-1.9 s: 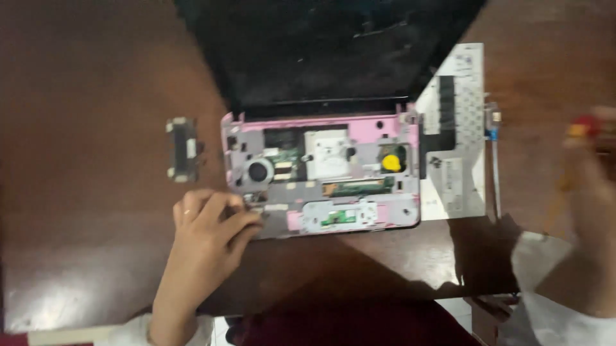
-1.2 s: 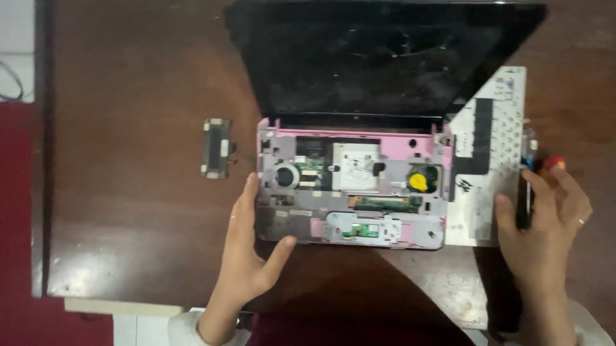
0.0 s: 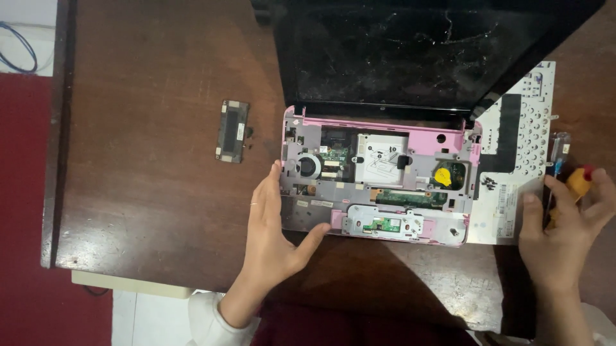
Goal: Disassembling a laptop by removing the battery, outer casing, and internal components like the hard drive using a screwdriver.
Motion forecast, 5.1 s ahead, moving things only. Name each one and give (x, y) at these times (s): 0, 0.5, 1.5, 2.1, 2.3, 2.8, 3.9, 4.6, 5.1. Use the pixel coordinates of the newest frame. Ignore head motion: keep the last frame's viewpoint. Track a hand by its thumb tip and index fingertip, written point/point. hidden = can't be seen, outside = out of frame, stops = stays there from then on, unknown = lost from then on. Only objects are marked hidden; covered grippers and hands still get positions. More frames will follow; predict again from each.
orange screwdriver with red cap: (573, 190) (546, 225) (572, 212) stops
pink and grey laptop top casing: (377, 186) (380, 183) (378, 184) (377, 180) (377, 181) (382, 184) (389, 191) stops
silver metal touchpad bracket: (383, 223) (391, 219) (388, 219) (385, 218) (385, 219) (389, 221) (393, 225) (398, 238) (290, 220)
left hand: (327, 224)/(275, 166) (315, 217)/(281, 162) (298, 204)/(282, 163) (303, 201)/(285, 165) (305, 202)/(286, 167) (304, 201)/(286, 167) (344, 225)/(334, 202) (349, 235)/(333, 199) (265, 229)/(277, 224)
right hand: (534, 195)/(549, 180) (511, 224)/(525, 215) (460, 241)/(480, 228) (463, 240)/(474, 233) (462, 241)/(474, 236) (406, 258)/(431, 195) (410, 245)/(416, 232) (407, 244)/(406, 237) (344, 264)/(342, 235)

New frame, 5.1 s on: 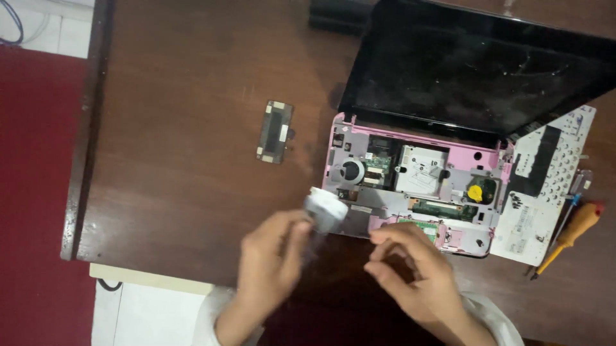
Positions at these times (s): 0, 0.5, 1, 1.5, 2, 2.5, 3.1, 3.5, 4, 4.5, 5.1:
pink and grey laptop top casing: (414, 196) (414, 196) (414, 196) (409, 193) (452, 202) outside outside outside stops
silver metal touchpad bracket: (321, 219) (297, 206) (308, 169) (309, 143) (317, 143) (321, 147) stops
left hand: (302, 227)/(310, 222) (279, 226)/(285, 206) (286, 210)/(310, 187) (303, 189)/(310, 160) (314, 207)/(318, 180) (371, 202)/(377, 180) (369, 193)/(371, 174) (378, 192)/(387, 172) (506, 210)/(518, 197) (496, 193)/(503, 205) (477, 199)/(494, 209)
right hand: (372, 266)/(374, 238) (398, 249)/(394, 233) (407, 240)/(402, 226) (385, 254)/(399, 194) (423, 270)/(445, 211) (569, 274)/outside (592, 220)/outside (594, 219)/outside (540, 226)/(553, 214) (551, 217)/(559, 210) (527, 217)/(537, 212)

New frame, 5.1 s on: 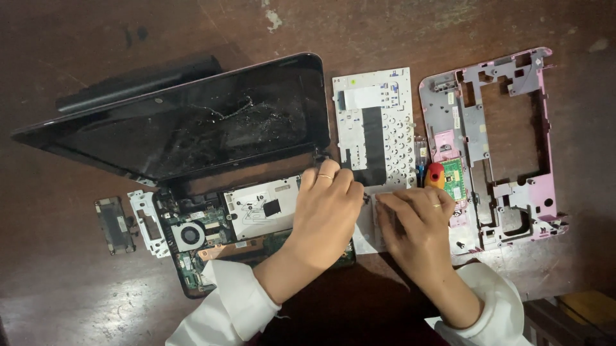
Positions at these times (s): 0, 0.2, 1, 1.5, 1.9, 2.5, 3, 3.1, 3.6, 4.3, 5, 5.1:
orange screwdriver with red cap: (435, 180) (435, 180) (435, 180) (435, 180) (435, 180) (435, 180) (439, 187) (440, 186) (479, 206) (378, 241) (342, 254) (337, 257)
left hand: (332, 202)/(345, 209) (353, 194)/(351, 197) (343, 198)/(347, 201) (344, 200)/(352, 200) (344, 200)/(352, 193) (330, 213)/(344, 193) (217, 283)/(213, 267) (217, 286)/(211, 268) (236, 286)/(212, 269) (230, 288)/(220, 268) (243, 277)/(221, 268) (248, 272)/(225, 266)
right hand: (381, 204)/(382, 200) (382, 204)/(380, 198) (383, 205)/(380, 196) (382, 205)/(380, 197) (376, 206)/(377, 193) (386, 205)/(392, 196) (437, 202)/(446, 176) (438, 200)/(454, 172) (478, 201)/(481, 202) (363, 245)/(418, 232) (338, 245)/(355, 270) (335, 245)/(347, 271)

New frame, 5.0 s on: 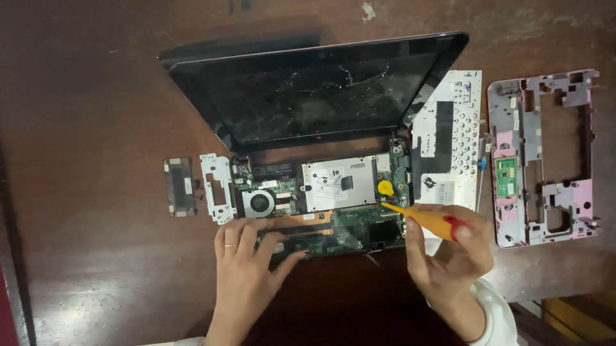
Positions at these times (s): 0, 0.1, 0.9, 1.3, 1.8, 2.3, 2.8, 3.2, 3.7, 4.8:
orange screwdriver with red cap: (430, 221) (427, 222) (388, 218) (413, 216) (390, 213) (413, 214) (410, 211) (408, 211) (412, 206) (415, 213)
left hand: (301, 251)/(281, 239) (306, 245)/(286, 236) (372, 228)/(367, 186) (374, 228)/(370, 177) (373, 227)/(368, 178) (374, 229)/(368, 180) stops
right hand: (415, 218)/(461, 227) (412, 217)/(456, 226) (371, 208)/(391, 208) (396, 211)/(400, 215) (390, 216)/(398, 207) (421, 228)/(426, 216) (413, 222)/(418, 216) (409, 222)/(419, 208) (422, 213)/(423, 201) (437, 222)/(431, 208)

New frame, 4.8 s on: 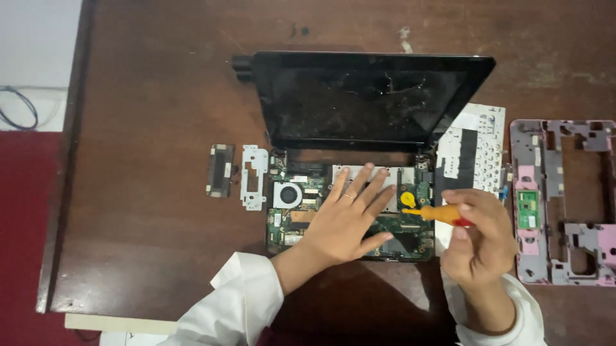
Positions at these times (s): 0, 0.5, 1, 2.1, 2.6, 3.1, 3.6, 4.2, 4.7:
orange screwdriver with red cap: (441, 213) (436, 216) (449, 207) (445, 208) (463, 207) (469, 208) (473, 208) (471, 207) (451, 208)
left hand: (393, 238)/(394, 188) (394, 237)/(395, 187) (393, 231)/(397, 211) (403, 222)/(404, 203) (401, 211)/(404, 203) (404, 210)/(405, 203) (399, 204)/(402, 208) (393, 206)/(396, 205) (400, 213)/(397, 204)
right hand: (462, 224)/(458, 208) (428, 221)/(449, 208) (462, 217)/(471, 199) (449, 216)/(465, 199) (492, 217)/(487, 209) (491, 214)/(486, 206) (503, 216)/(497, 205) (492, 217)/(492, 200) (472, 220)/(476, 207)

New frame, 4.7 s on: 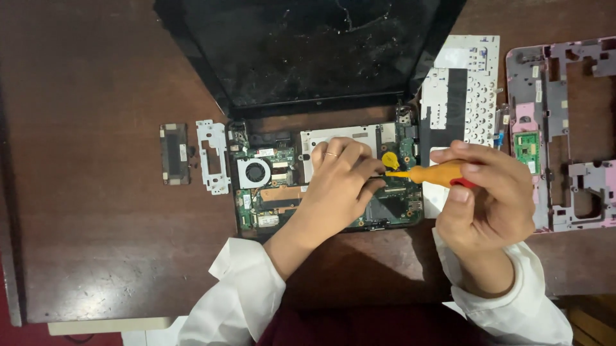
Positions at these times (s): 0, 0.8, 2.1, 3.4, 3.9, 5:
orange screwdriver with red cap: (436, 174) (421, 176) (449, 178) hidden (448, 147) (437, 127)
tiny black screw: (381, 174) (381, 175) (383, 172) hidden (169, 208) hidden
left hand: (383, 180)/(379, 170) (381, 181)/(378, 169) (380, 173)/(376, 168) (171, 225)/(158, 208) (305, 240)/(303, 210) (343, 248)/(343, 203)
right hand: (461, 187)/(466, 169) (441, 188)/(444, 169) (481, 192)/(498, 172) unknown

